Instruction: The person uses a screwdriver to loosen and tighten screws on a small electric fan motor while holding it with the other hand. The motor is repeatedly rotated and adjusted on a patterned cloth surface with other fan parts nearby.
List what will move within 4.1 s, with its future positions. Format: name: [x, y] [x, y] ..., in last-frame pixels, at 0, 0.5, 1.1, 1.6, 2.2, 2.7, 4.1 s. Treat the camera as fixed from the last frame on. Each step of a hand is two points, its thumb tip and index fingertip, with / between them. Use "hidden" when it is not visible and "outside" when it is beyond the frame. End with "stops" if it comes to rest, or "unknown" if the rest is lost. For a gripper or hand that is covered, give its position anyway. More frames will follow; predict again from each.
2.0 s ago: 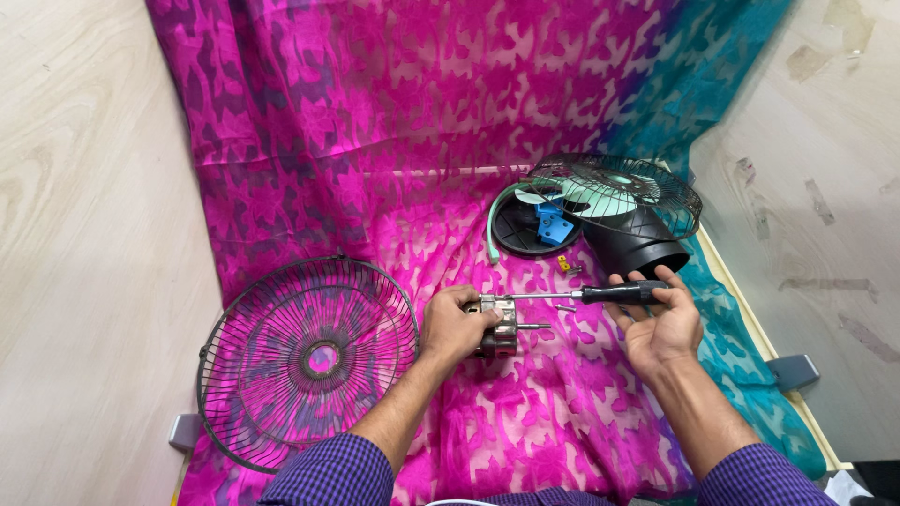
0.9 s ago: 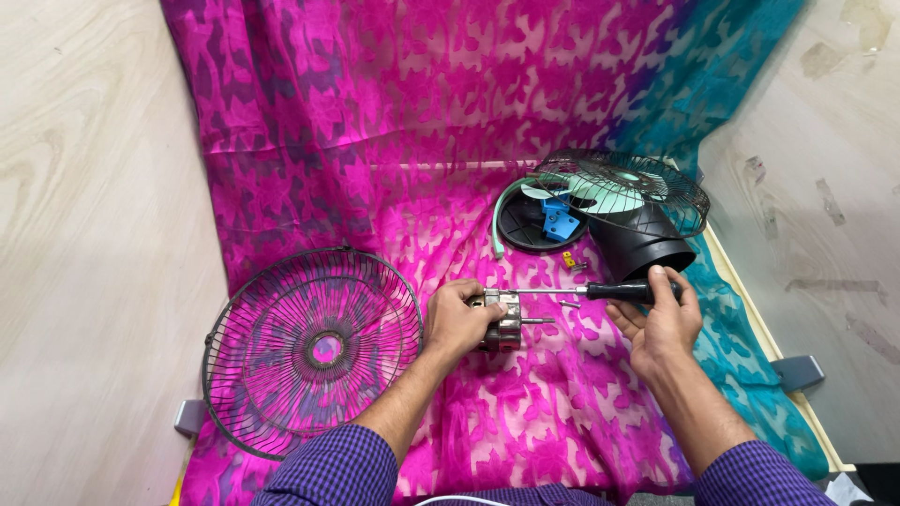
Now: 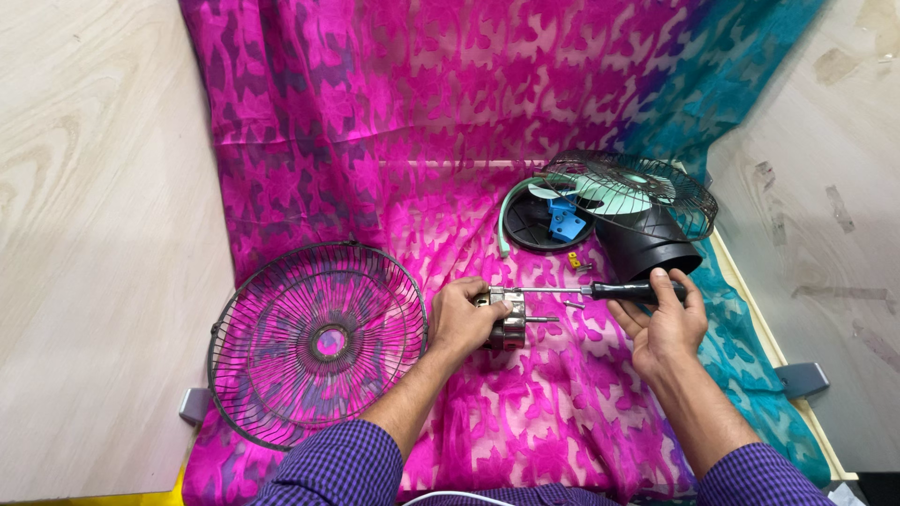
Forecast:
left hand: [506, 305]/[490, 303] [506, 304]/[490, 302] [511, 308]/[492, 293] [511, 306]/[488, 281] [507, 308]/[490, 285] [508, 308]/[490, 284] [498, 312]/[480, 290]

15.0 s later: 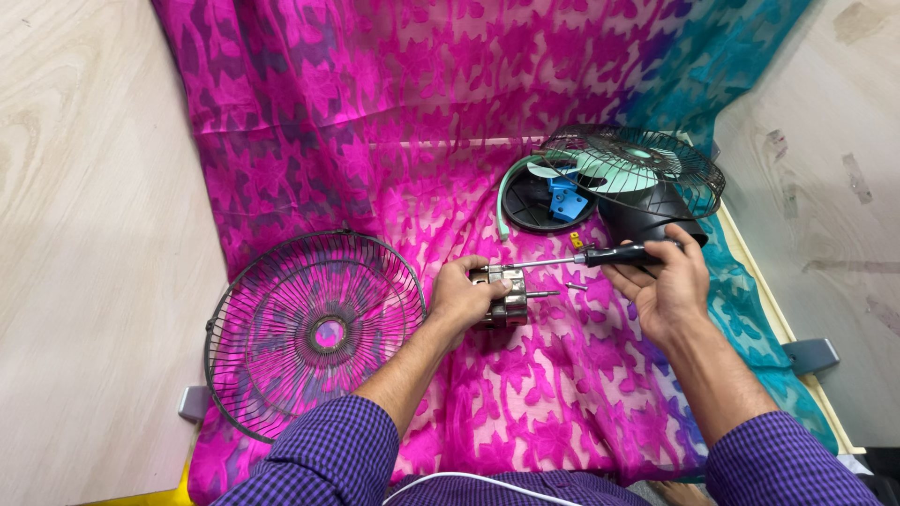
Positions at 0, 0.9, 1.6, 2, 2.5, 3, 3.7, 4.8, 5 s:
right hand: [654, 244]/[664, 225] [653, 235]/[665, 222] [666, 243]/[667, 220] [662, 237]/[664, 219] [658, 239]/[661, 226] [659, 236]/[661, 226] [666, 236]/[653, 234] stops

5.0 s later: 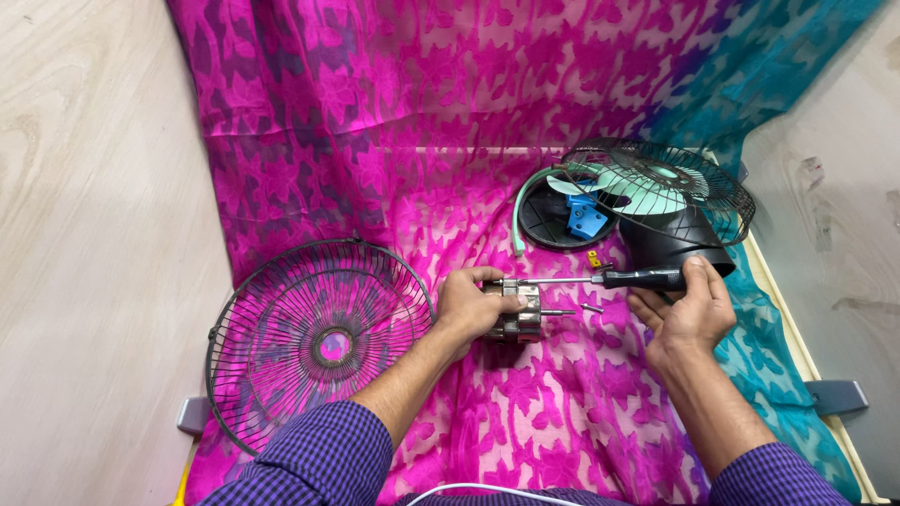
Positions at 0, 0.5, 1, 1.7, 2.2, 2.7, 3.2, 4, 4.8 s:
left hand: [520, 303]/[503, 278] [519, 303]/[501, 278] [516, 301]/[497, 273] [515, 299]/[494, 271] [516, 298]/[492, 272] [515, 298]/[494, 274] [515, 300]/[499, 274] [499, 278]/[499, 278] [537, 309]/[502, 272]
right hand: [698, 263]/[689, 256] [697, 266]/[690, 256] [689, 256]/[686, 247] [682, 264]/[682, 248] [677, 261]/[686, 246] [676, 259]/[679, 243] [680, 260]/[671, 256] [682, 264]/[688, 261] [687, 272]/[699, 266]

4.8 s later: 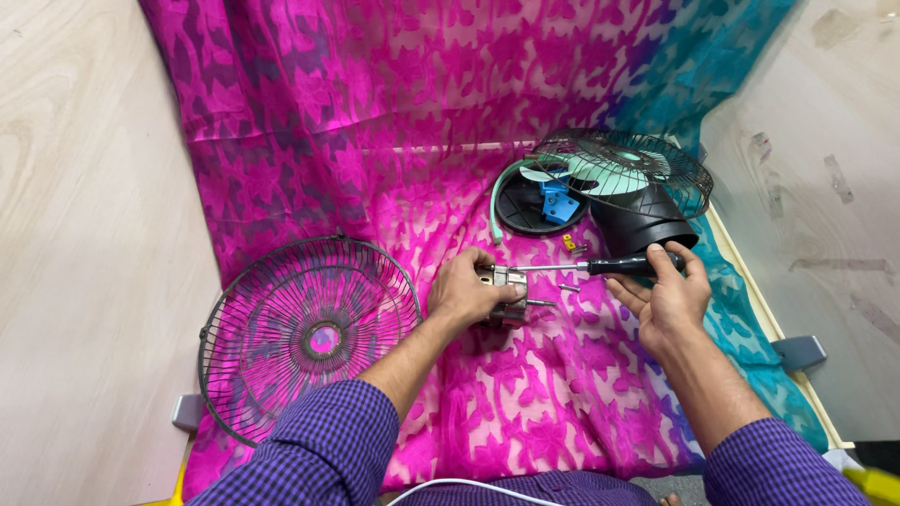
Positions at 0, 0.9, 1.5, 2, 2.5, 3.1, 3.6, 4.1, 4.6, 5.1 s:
black-handled screwdriver: [593, 266] [589, 270] [590, 278] [589, 269] [588, 270] [588, 269] [587, 269] [652, 278] hidden hidden
left hand: [520, 293]/[486, 262] [506, 285]/[488, 258] [507, 285]/[489, 261] [506, 283]/[489, 259] [506, 283]/[491, 260] [505, 284]/[488, 258] [507, 283]/[491, 260] [499, 265]/[475, 247] [473, 271]/[457, 255] [463, 266]/[453, 249]
right hand: [654, 248]/[666, 243] [658, 255]/[662, 251] [652, 265]/[648, 271] [657, 263]/[658, 248] [652, 255]/[655, 246] [653, 266]/[666, 252] [650, 257]/[657, 252] [671, 232]/[680, 222] [566, 283]/[568, 272] [573, 279]/[575, 272]

